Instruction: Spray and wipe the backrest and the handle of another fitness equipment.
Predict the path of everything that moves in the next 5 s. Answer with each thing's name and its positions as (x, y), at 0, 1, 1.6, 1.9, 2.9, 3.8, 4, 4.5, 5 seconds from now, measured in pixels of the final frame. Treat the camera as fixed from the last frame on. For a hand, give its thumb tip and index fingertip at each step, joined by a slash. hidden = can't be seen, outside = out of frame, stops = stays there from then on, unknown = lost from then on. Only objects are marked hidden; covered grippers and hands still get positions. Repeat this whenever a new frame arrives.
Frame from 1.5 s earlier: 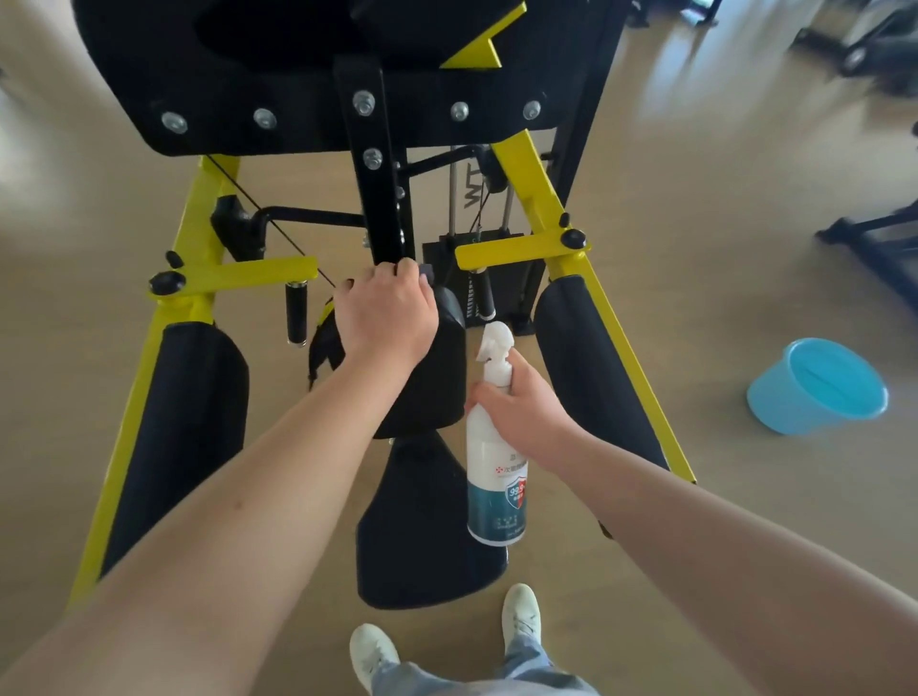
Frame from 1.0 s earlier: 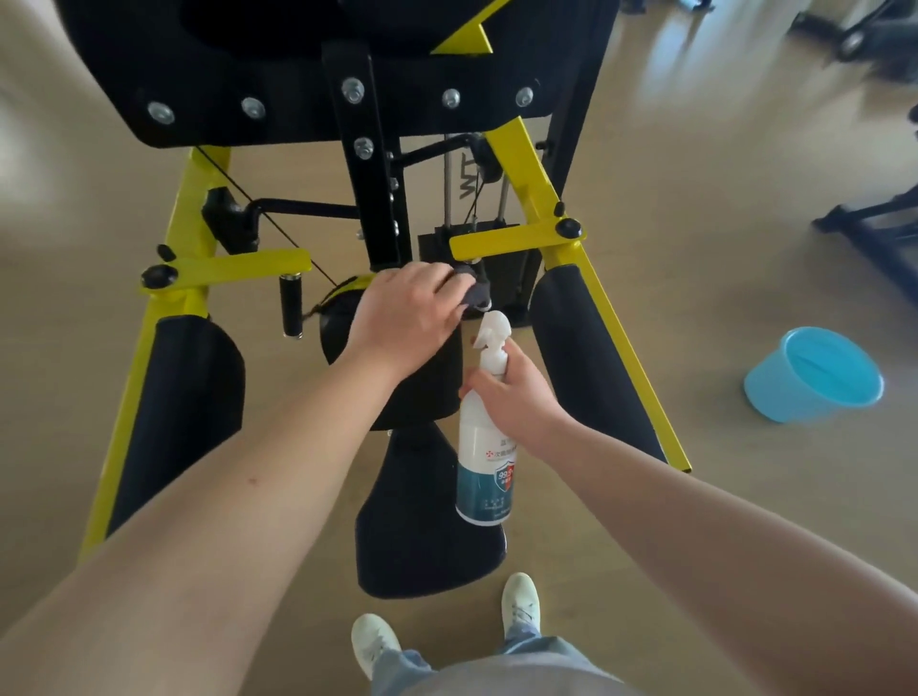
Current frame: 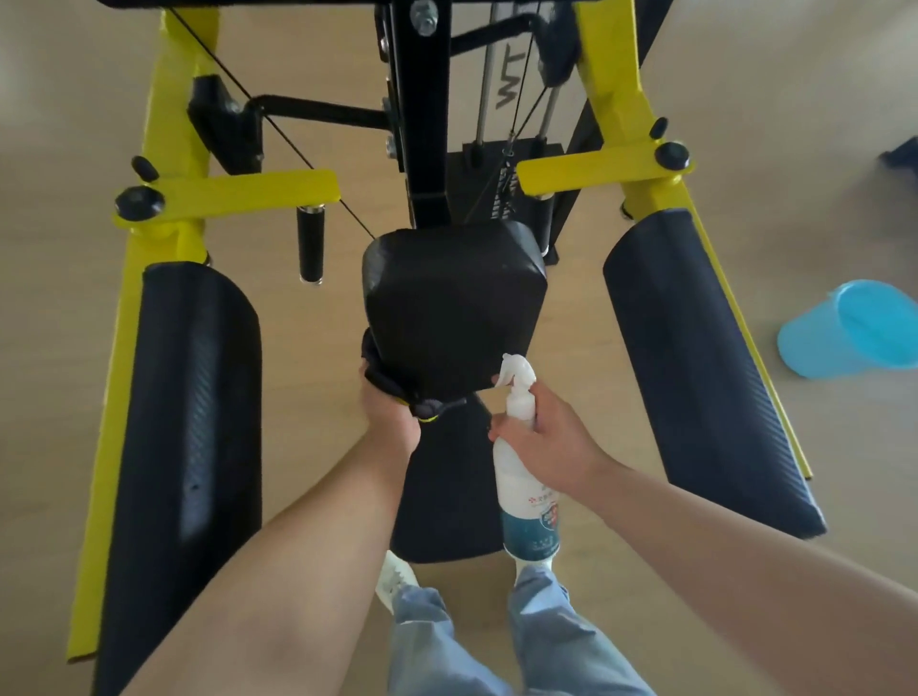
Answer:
white and teal spray bottle: (524, 471) (591, 471) (590, 456) (588, 453) (575, 452) (561, 463) (549, 463) (545, 476) (554, 469)
dark gray and yellow cloth: (402, 390) (489, 345) (529, 337) (536, 367) (472, 354) (451, 300) (438, 288) (448, 383) (514, 336)
left hand: (379, 349)/(397, 336) (488, 328)/(490, 325) (521, 326)/(532, 333) (533, 375)/(536, 371) (452, 365)/(482, 334) (402, 334)/(415, 286) (395, 300)/(404, 264) (431, 425)/(435, 385) (509, 358)/(484, 317)
right hand: (495, 418)/(499, 400) (567, 408)/(575, 388) (568, 396)/(573, 373) (565, 393)/(568, 363) (549, 393)/(552, 363) (534, 404)/(538, 380) (520, 405)/(524, 380) (517, 421)/(521, 394) (535, 419)/(531, 396)

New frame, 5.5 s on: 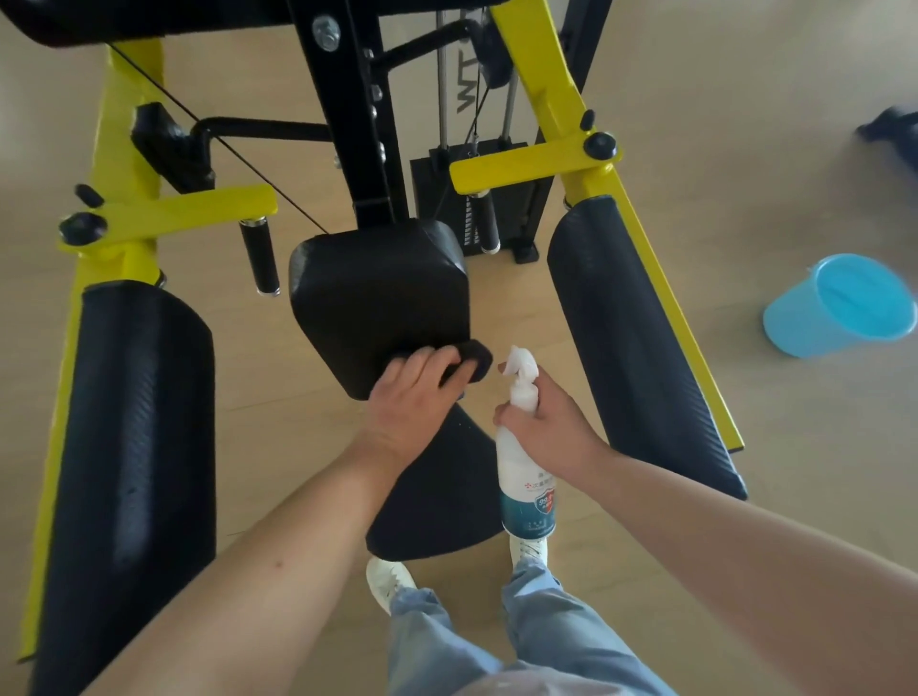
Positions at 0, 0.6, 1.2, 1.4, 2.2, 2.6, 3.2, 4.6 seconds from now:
white and teal spray bottle: (524, 458) (513, 463) (515, 478) (510, 477) (496, 463) (512, 439) (556, 425) (525, 459)
dark gray and yellow cloth: (462, 357) (438, 293) (446, 375) (429, 369) (406, 420) (452, 388) (499, 255) (385, 414)
left hand: (439, 384)/(462, 356) (398, 311)/(409, 271) (429, 411)/(456, 367) (403, 404)/(411, 350) (393, 407)/(387, 405) (447, 354)/(437, 360) (482, 287)/(470, 207) (359, 414)/(362, 414)
right hand: (498, 405)/(501, 371) (483, 408)/(483, 377) (483, 428)/(477, 396) (480, 427)/(476, 391) (466, 411)/(464, 392) (488, 378)/(487, 346) (536, 371)/(537, 339) (499, 404)/(502, 371)

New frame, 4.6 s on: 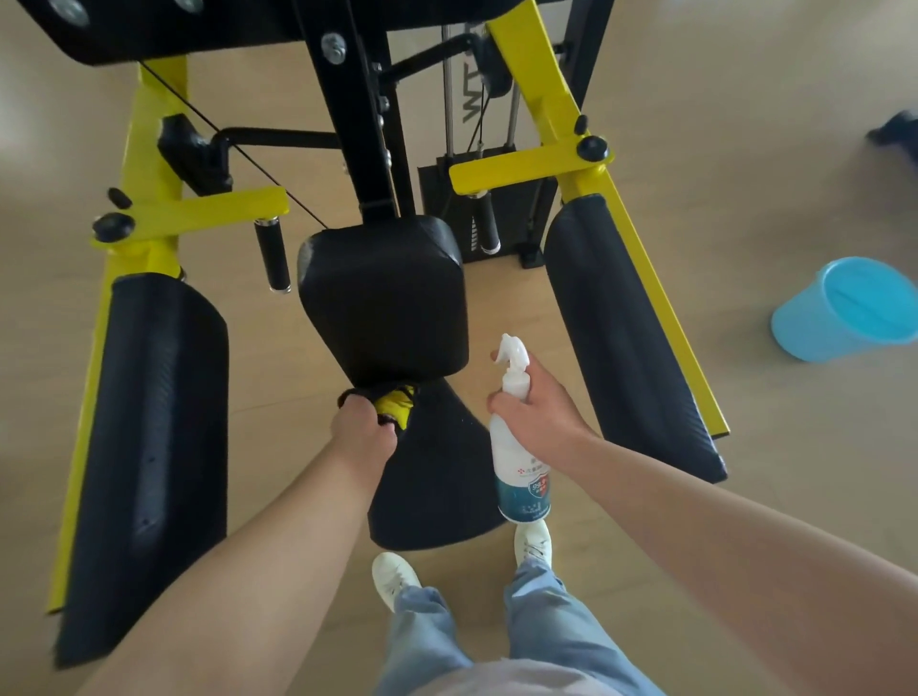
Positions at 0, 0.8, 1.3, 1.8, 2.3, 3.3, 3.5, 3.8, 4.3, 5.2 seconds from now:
white and teal spray bottle: (518, 442) (513, 477) (444, 466) (398, 573) (357, 604) (349, 554) (349, 560) (339, 524) (334, 458) (346, 455)
dark gray and yellow cloth: (387, 403) (431, 433) (359, 455) (323, 622) (258, 691) outside outside (261, 686) (268, 558) (290, 531)
left hand: (363, 402)/(367, 403) (405, 397)/(426, 410) (346, 453)/(356, 422) (283, 563)/(285, 552) (217, 694)/(206, 650) outside outside (235, 693)/outside (244, 556)/(153, 572) (267, 538)/(191, 541)
right hand: (493, 390)/(497, 360) (471, 430)/(469, 395) (391, 436)/(375, 403) (323, 579)/(292, 523) (237, 634)/(225, 567) (226, 626)/(197, 594) (218, 625)/(223, 597) (212, 559)/(216, 539) (224, 458)/(228, 441) (241, 468)/(238, 448)

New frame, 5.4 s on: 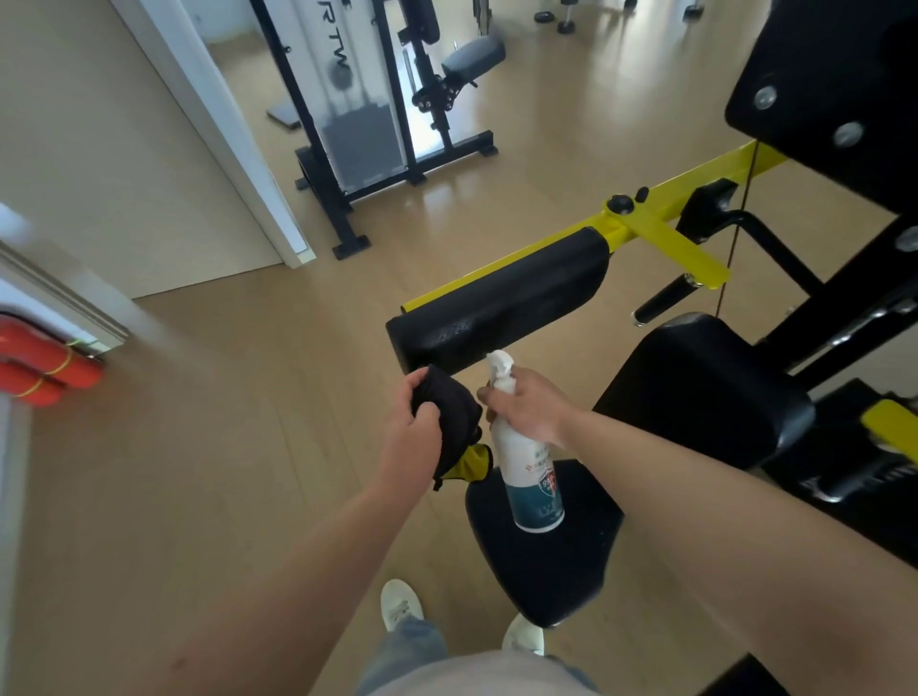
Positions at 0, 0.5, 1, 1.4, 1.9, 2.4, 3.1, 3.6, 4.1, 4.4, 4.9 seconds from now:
white and teal spray bottle: (522, 452) (502, 440) (510, 429) (522, 425) (555, 395) (562, 400) (524, 430) (561, 445) (597, 444) (594, 451) (532, 457)
dark gray and yellow cloth: (453, 423) (436, 341) (433, 348) (492, 318) (586, 273) (594, 265) (440, 331) (558, 300) (611, 269) (555, 327) (460, 368)
left hand: (430, 405)/(430, 366) (433, 335)/(418, 284) (431, 386)/(427, 296) (495, 329)/(479, 251) (582, 279)/(576, 204) (582, 287)/(615, 238) (412, 385)/(457, 341) (529, 330)/(580, 293) (579, 320)/(614, 286) (506, 369)/(531, 342) (420, 406)/(442, 381)
right hand: (479, 389)/(488, 392) (462, 374)/(469, 375) (475, 368)/(480, 361) (499, 362)/(505, 354) (561, 335)/(574, 325) (563, 338)/(575, 329) (518, 361)/(531, 348) (556, 374)/(571, 368) (575, 382)/(587, 372) (575, 385)/(587, 374) (505, 392)/(517, 378)

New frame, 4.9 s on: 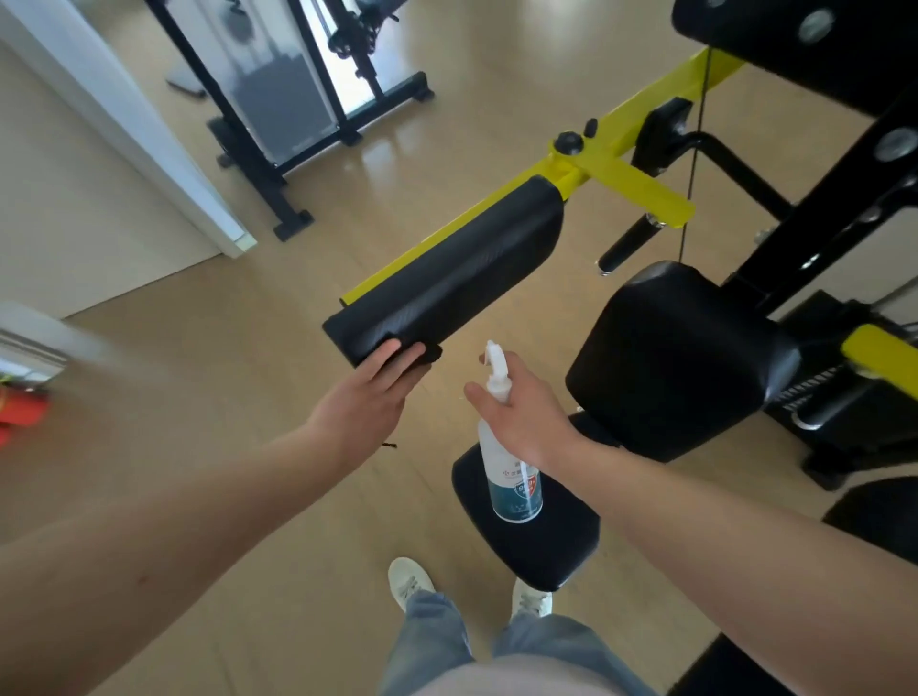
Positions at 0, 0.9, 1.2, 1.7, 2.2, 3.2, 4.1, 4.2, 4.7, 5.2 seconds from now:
white and teal spray bottle: (508, 445) (545, 433) (573, 417) (544, 422) (514, 447) (561, 432) (584, 445) (580, 443) (556, 542) outside
dark gray and yellow cloth: (417, 356) (513, 230) (543, 191) (483, 292) (436, 421) (528, 298) (586, 278) (579, 289) (560, 443) (656, 607)
left hand: (380, 406)/(400, 373) (489, 305)/(532, 249) (527, 261)/(567, 202) (449, 353)/(481, 313) (415, 410)/(424, 414) (522, 288)/(526, 297) (593, 287)/(591, 268) (585, 300)/(582, 284) (561, 439)/(573, 445) (646, 678)/(667, 656)
right hand: (469, 380)/(480, 360) (508, 368)/(519, 353) (543, 349)/(556, 331) (508, 355)/(521, 332) (470, 385)/(485, 359) (524, 373)/(538, 352) (559, 377)/(579, 358) (560, 377)/(583, 358) (582, 464)/(614, 467) (603, 633)/(641, 644)

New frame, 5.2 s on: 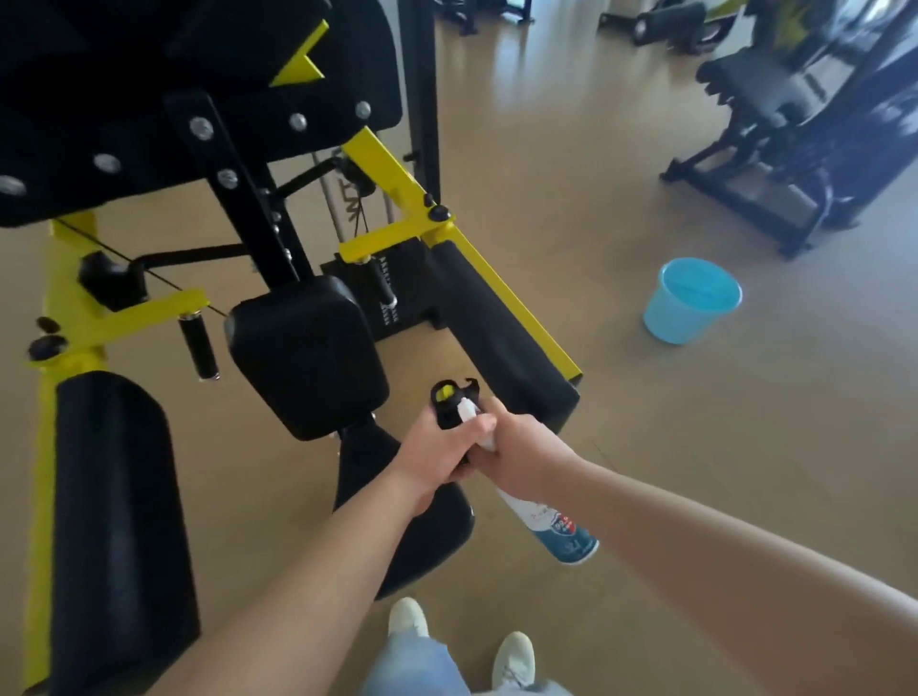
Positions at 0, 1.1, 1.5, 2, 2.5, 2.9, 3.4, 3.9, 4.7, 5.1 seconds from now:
white and teal spray bottle: (531, 495) (442, 411) (425, 385) (448, 416) (501, 462) (516, 506) (454, 424) (426, 356) (467, 431) (504, 415)
dark gray and yellow cloth: (452, 402) (413, 305) (394, 302) (421, 323) (456, 358) (468, 371) (429, 349) (402, 306) (424, 370) (462, 344)
left hand: (487, 420)/(478, 405) (408, 287)/(417, 309) (411, 297)/(425, 312) (410, 301)/(418, 314) (454, 333)/(453, 340) (468, 344)/(469, 359) (424, 333)/(442, 347) (416, 299)/(429, 328) (402, 321)/(434, 341) (466, 313)/(469, 308)
right hand: (468, 445)/(478, 424) (404, 380)/(449, 320) (386, 351)/(423, 318) (417, 378)/(450, 339) (473, 418)/(499, 390) (488, 456)/(508, 424) (426, 380)/(451, 347) (392, 316)/(412, 298) (434, 388)/(467, 353) (473, 372)/(505, 328)

